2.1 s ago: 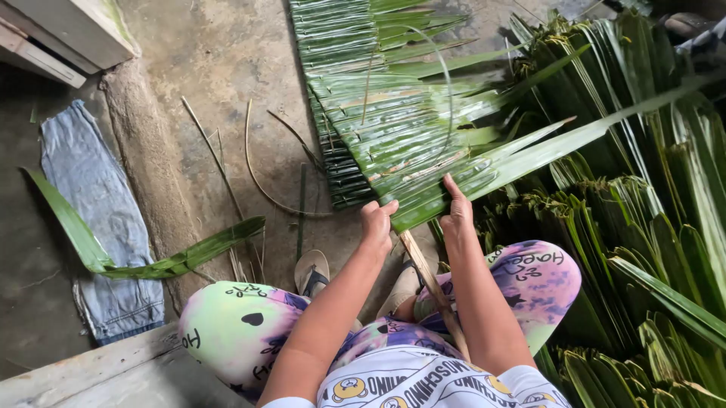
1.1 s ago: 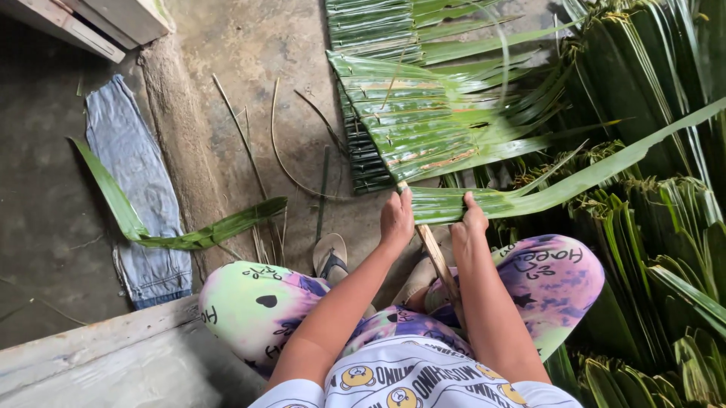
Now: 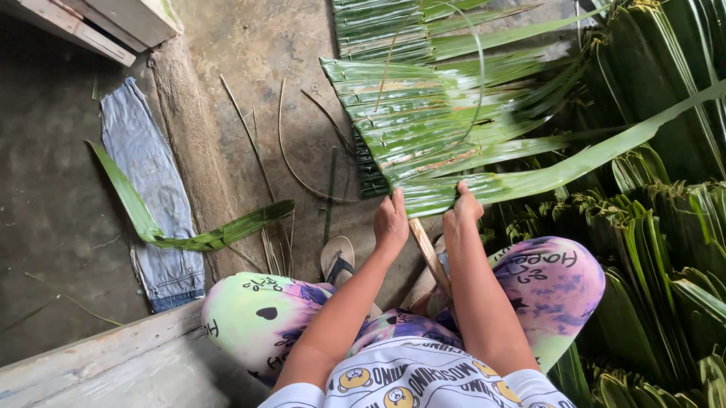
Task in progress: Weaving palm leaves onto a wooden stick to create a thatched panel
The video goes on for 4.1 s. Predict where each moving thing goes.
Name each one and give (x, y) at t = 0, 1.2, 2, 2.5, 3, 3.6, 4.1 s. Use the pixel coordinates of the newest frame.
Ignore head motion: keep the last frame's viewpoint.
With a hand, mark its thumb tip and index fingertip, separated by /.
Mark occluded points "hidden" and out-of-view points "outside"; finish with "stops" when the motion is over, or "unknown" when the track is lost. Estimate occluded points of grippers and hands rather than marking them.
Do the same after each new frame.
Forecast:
long folded green palm leaf: (533, 181) (529, 183) (528, 180) (528, 182) (527, 167) (527, 155) (530, 152)
left hand: (397, 190)/(401, 206) (396, 188)/(396, 208) (388, 199)/(384, 199) (390, 191)/(391, 209) (388, 189)/(384, 201) (395, 183)/(387, 185) (405, 178)/(395, 178)
right hand: (464, 178)/(472, 195) (458, 180)/(465, 197) (462, 177)/(466, 189) (453, 180)/(457, 196) (457, 170)/(460, 183) (454, 159)/(456, 173) (438, 161)/(425, 176)

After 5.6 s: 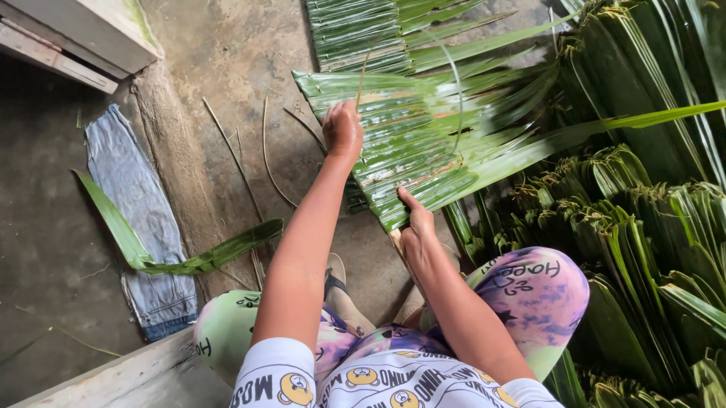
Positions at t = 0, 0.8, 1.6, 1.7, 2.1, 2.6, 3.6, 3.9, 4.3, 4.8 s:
long folded green palm leaf: (524, 155) (524, 169) (514, 167) stops
thin curved stitching strip: (457, 79) (473, 140) (496, 196) (494, 201) (467, 171) (484, 148) (449, 162) (455, 171) (469, 172) (476, 179)
left hand: (361, 114)/(355, 114) (380, 176)/(373, 174) (386, 192)/(378, 194) (386, 194)/(379, 196) (390, 190)/(383, 191) (358, 207)/(365, 204) (352, 240)/(353, 233) (356, 231)/(359, 235) (364, 224)/(369, 228) (372, 226)/(374, 232)

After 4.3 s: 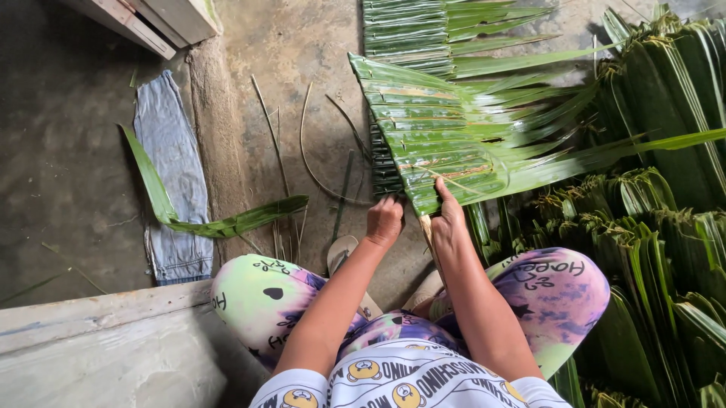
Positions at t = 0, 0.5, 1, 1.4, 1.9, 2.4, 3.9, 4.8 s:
thin curved stitching strip: (504, 172) (508, 181) (500, 187) (497, 194) (490, 186) (487, 183) (481, 161) (490, 141)
left hand: (396, 208)/(400, 211) (401, 212)/(401, 219) (405, 214)/(403, 218) (400, 210)/(401, 217) (400, 197)/(400, 196) (435, 172)/(430, 171) (413, 143)/(414, 145) (477, 214)/(479, 215)
right hand: (436, 175)/(434, 182) (435, 178)/(435, 186) (430, 179)/(432, 189) (429, 178)/(431, 188) (432, 181)/(434, 189) (430, 181)/(433, 189) (434, 178)/(439, 191) (427, 187)/(410, 198)

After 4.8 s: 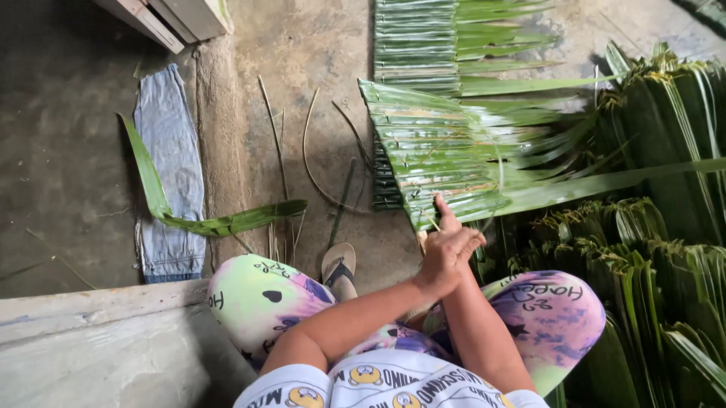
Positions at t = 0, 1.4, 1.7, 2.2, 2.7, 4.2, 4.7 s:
palm thatch panel on a wooden stick: (431, 151) (433, 159) (433, 153) (434, 150) (433, 155) (459, 162) (459, 162)
long folded green palm leaf: (551, 192) (559, 203) (564, 204) (575, 198) (566, 201) (583, 216) (583, 216)
thin curved stitching strip: (500, 170) (544, 155) stops
left hand: (481, 239)/(483, 240) (426, 190)/(411, 196) (426, 189)/(415, 194) (417, 182)/(410, 190) (419, 182)/(409, 189) (378, 164)/(380, 158) (381, 167)/(383, 162)
right hand: (430, 206)/(412, 216) (444, 201)/(438, 208) (450, 200)/(441, 203) (454, 193)/(446, 202) (450, 190)/(437, 198) outside outside

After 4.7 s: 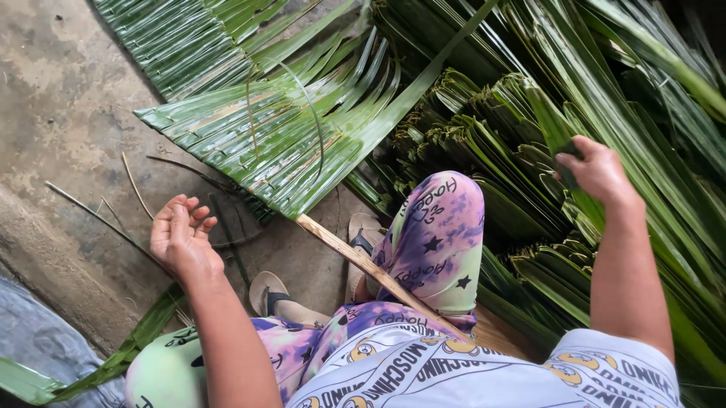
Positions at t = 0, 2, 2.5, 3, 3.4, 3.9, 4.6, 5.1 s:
pair of long green palm leaves: (565, 153) (562, 83) (483, 97) (356, 121) (364, 197) (335, 191) (334, 183) (336, 196)
left hand: (176, 206)/(177, 200) (195, 209)/(195, 203) (168, 236)/(169, 229) (284, 239)/(219, 214) (328, 218)/(332, 204) (333, 213)/(309, 193) (329, 207)/(310, 191) (326, 209)/(311, 204)
right hand: (562, 160)/(560, 151) outside/(571, 10) unknown

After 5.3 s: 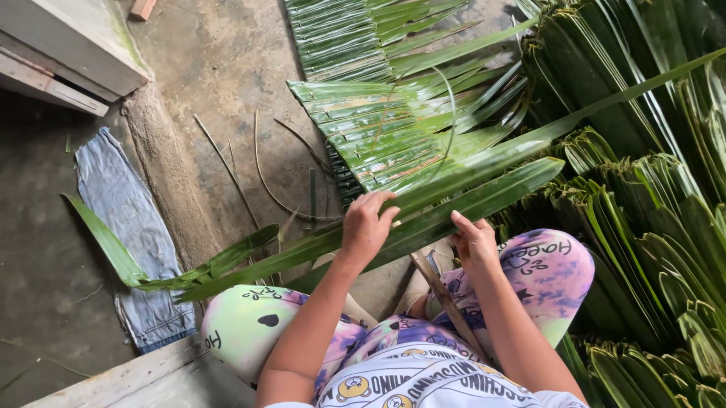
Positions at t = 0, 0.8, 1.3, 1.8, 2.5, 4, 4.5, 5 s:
long folded green palm leaf: (508, 159) (508, 159) (508, 159) (508, 159) (502, 150) (502, 140) stops
pair of long green palm leaves: (414, 218) (412, 220) (412, 222) (373, 244) (361, 260) (352, 241) (344, 245) (344, 245)
left hand: (400, 211)/(396, 198) (401, 219)/(393, 206) (404, 221)/(397, 209) (392, 229)/(382, 220) (388, 233)/(381, 222) (378, 217)/(372, 206) (375, 219)/(368, 207) (373, 218)/(366, 206)
right hand: (456, 213)/(458, 210) (462, 213)/(458, 211) (456, 212)/(456, 210) (436, 212)/(442, 216) (425, 210)/(432, 217) (398, 205)/(407, 212) (395, 205)/(404, 215) (391, 205)/(399, 213)

